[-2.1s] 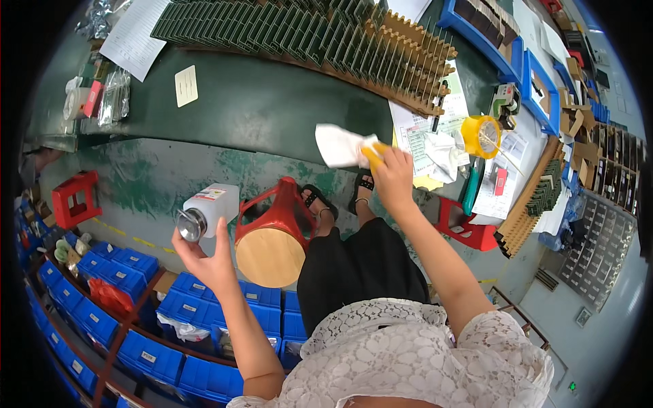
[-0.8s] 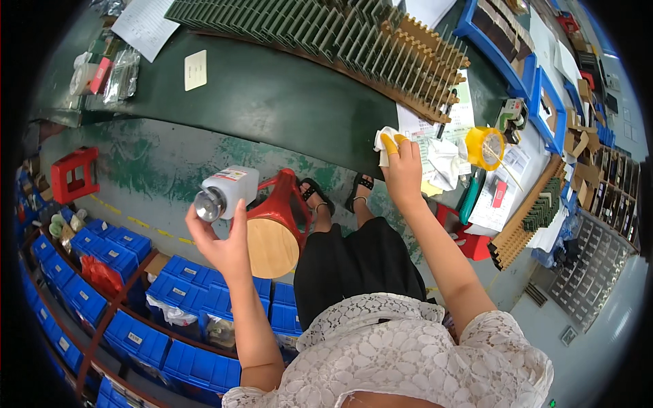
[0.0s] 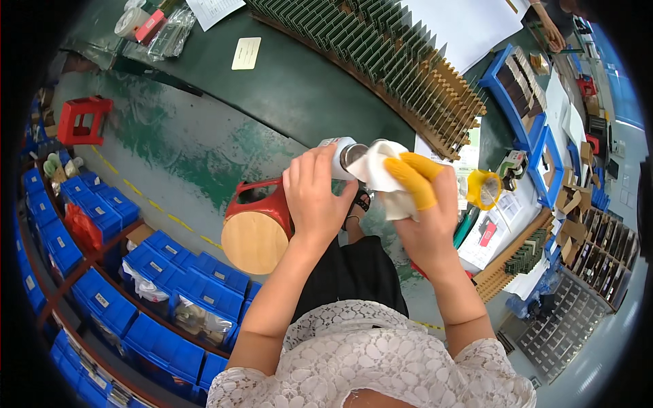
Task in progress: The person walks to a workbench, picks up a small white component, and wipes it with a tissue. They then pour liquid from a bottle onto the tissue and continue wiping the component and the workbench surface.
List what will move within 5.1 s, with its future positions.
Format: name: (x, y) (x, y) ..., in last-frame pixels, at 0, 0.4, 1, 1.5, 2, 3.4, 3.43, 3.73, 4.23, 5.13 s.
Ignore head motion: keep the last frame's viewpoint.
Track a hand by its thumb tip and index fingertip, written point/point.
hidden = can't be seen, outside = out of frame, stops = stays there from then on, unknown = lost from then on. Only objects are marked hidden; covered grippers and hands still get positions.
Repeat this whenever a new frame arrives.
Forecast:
plastic pump bottle with metal flip lid: (342, 156) (336, 165) (322, 147) (266, 83) stops
stained crumpled white tissue: (386, 175) (356, 163) (391, 161) (385, 175) (381, 170) (339, 101) (329, 97) (343, 128) (387, 234) (436, 263)
clean white tissue: (461, 184) (461, 184) (461, 184) (461, 184) (461, 184) (461, 184) (461, 184) (461, 184) (461, 184) (430, 203)
left hand: (348, 179)/(335, 146) (344, 184)/(334, 152) (326, 161)/(310, 137) (275, 92)/(248, 84) (276, 86)/(243, 77) (236, 232)/(227, 223) (236, 232)/(228, 223) (243, 234)/(239, 225) (349, 196)/(348, 193) (399, 187)/(396, 177)
right hand: (391, 193)/(399, 161) (366, 195)/(370, 178) (400, 180)/(407, 156) (390, 190)/(392, 171) (387, 180)/(389, 166) (339, 112)/(340, 102) (335, 103)/(336, 96) (348, 135)/(353, 127) (388, 245)/(393, 230) (437, 269)/(441, 254)

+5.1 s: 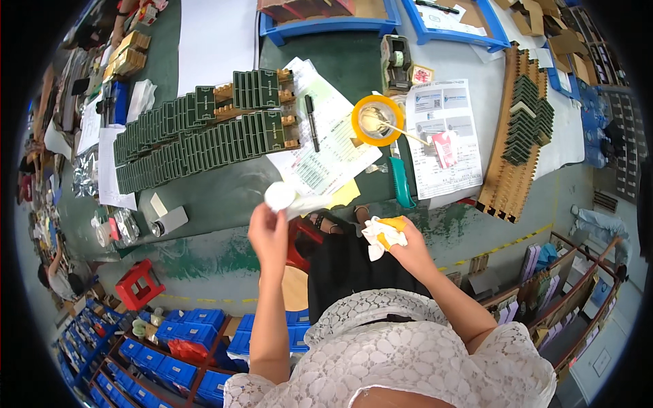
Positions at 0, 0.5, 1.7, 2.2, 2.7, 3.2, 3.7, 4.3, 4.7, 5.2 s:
stained crumpled white tissue: (381, 237) (325, 226) (389, 154) (390, 166) (389, 167) (388, 168) (387, 160) (404, 161) stops
clean white tissue: (304, 204) (265, 245) (325, 199) stops
small round white component: (280, 196) (237, 247) (323, 176) stops
left hand: (280, 210)/(273, 205) (246, 256)/(243, 257) (316, 191)/(311, 182) stops
right hand: (387, 241)/(382, 224) (321, 231)/(319, 214) (391, 156)/(394, 143) (393, 170)/(392, 159) (391, 171)/(393, 161) (389, 172)/(392, 161) (388, 165)/(391, 156) (400, 165)/(402, 153) (401, 168)/(405, 158) (401, 168)/(405, 158)

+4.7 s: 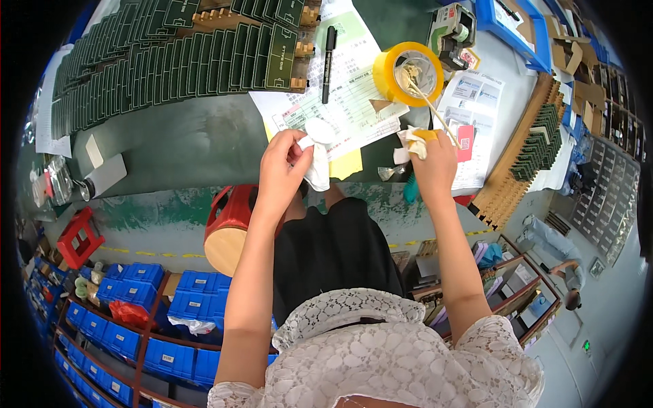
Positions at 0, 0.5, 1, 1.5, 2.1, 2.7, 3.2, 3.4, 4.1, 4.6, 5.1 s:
stained crumpled white tissue: (411, 144) (410, 141) (384, 132) (403, 142) (309, 186) (264, 141) stops
clean white tissue: (318, 169) (318, 170) (319, 169) (320, 168) (248, 204) (303, 225) (317, 246) (294, 276) (309, 227) (333, 241) (362, 254)
small round white component: (320, 132) (319, 131) (319, 131) (319, 130) (196, 186) (259, 188) (278, 204) (280, 208) (275, 202) (282, 197) (316, 205)
thin rubber band: hidden hidden hidden hidden hidden hidden hidden hidden (276, 248) (273, 253) (294, 255)
left hand: (311, 149)/(305, 140) (310, 149)/(304, 140) (311, 150)/(303, 139) (311, 148)/(305, 137) (211, 201)/(200, 176) (265, 213)/(260, 193) (280, 251)/(268, 237) (242, 288)/(234, 293) (267, 287)/(275, 282) (247, 278)/(259, 280) (261, 250)/(274, 246)
right hand: (414, 150)/(423, 140) (413, 149)/(422, 140) (385, 142)/(393, 134) (407, 147)/(416, 138) (313, 195)/(311, 164) (346, 187)/(341, 167) (300, 242)/(296, 208) (295, 251)/(292, 213) (307, 222)/(306, 201) (337, 220)/(315, 187) (365, 204)/(330, 194)

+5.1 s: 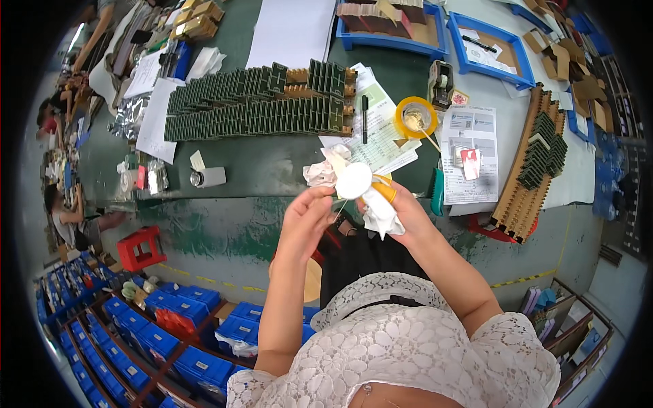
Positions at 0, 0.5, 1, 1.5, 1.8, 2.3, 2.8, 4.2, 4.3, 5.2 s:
clean white tissue: (381, 214) (383, 222) (388, 219) (391, 216) (394, 216) (411, 233) (393, 212) (336, 185) (334, 184) (348, 214)
small round white component: (353, 182) (350, 209) (364, 216) (361, 185) (362, 194) (378, 223) (371, 208) hidden hidden hidden
thin rubber band: (340, 207) (340, 229) (341, 221) (343, 214) (353, 225) (358, 247) (361, 210) (273, 171) stops
left hand: (322, 198)/(329, 198) (339, 211)/(346, 207) (378, 255)/(385, 243) (318, 206)/(324, 212) (350, 213)/(358, 218) (358, 234)/(370, 232) (353, 223)/(353, 222) (319, 177)/(329, 176) (318, 175)/(329, 174) (341, 213)/(333, 199)
right hand: (378, 180)/(361, 178) (371, 200)/(359, 189) (381, 205)/(374, 196) (384, 185)/(372, 181) (386, 191)/(374, 180) (393, 212)/(380, 203) (393, 202)/(385, 191) (351, 184)/(350, 175) (353, 181)/(353, 170) (348, 193)/(341, 203)

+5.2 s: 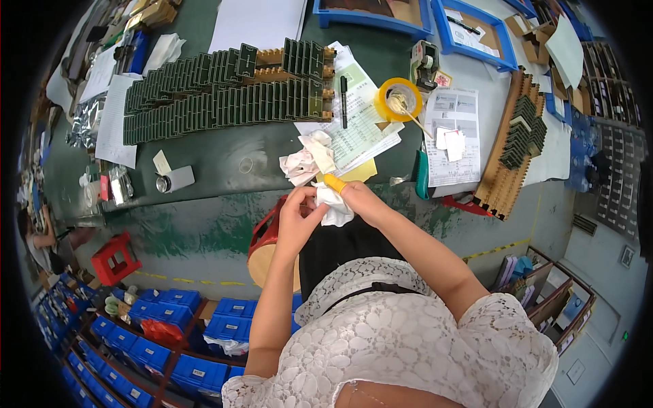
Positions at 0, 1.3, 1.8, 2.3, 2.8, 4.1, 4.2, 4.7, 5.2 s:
clean white tissue: (333, 206) (324, 205) (317, 183) (300, 199) (306, 168) (311, 156) (316, 154) (263, 158) (284, 212)
small round white component: hidden hidden (302, 203) (308, 218) (333, 172) (379, 179) (381, 184) (383, 187) (378, 195)
left hand: (326, 207)/(316, 192) (319, 211)/(317, 187) (281, 195)/(294, 176) (291, 208)/(306, 198) (281, 170)/(287, 177) (318, 173)/(302, 148) (326, 164)/(318, 137) (257, 156)/(245, 150) (278, 221)/(280, 209)
right hand: (330, 184)/(322, 194) (335, 179)/(329, 177) (354, 164)/(350, 156) (316, 225)/(315, 206) (344, 177)/(346, 165) (393, 182)/(389, 173) (394, 187)/(391, 179) (394, 190)/(392, 183) (390, 197)/(387, 190)

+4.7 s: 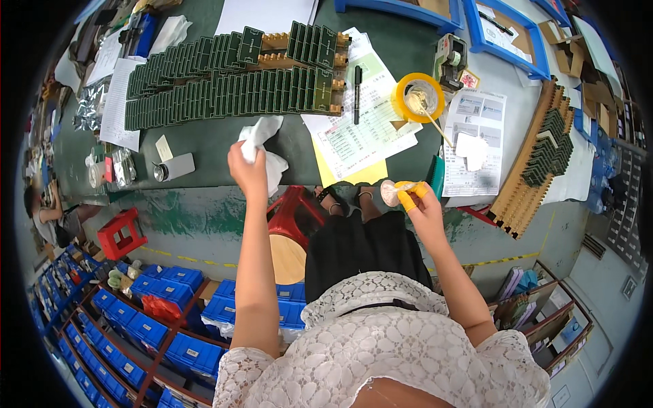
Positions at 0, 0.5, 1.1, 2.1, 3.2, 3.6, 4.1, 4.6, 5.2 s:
clean white tissue: (264, 151) (285, 209) (299, 222) (293, 155) (295, 155) (297, 163) (176, 197) (178, 191) (289, 165)
small round white component: (391, 193) (385, 202) (386, 206) (379, 208) (143, 141) (160, 138) (351, 180) (366, 190) (386, 198)
left hand: (257, 149)/(245, 142) (277, 218)/(281, 205) (290, 215)/(290, 201) (303, 177)/(294, 162) (316, 157)/(307, 146) (297, 156)/(285, 151) (157, 182)/(151, 185) (162, 171)/(154, 171) (290, 161)/(281, 152)
right hand: (403, 198)/(402, 189) (397, 204)/(395, 196) (398, 208)/(396, 202) (390, 210)/(389, 203) (140, 137)/(134, 121) (158, 131)/(153, 120) (361, 175)/(358, 165) (378, 188)/(378, 177) (397, 198)/(397, 187)

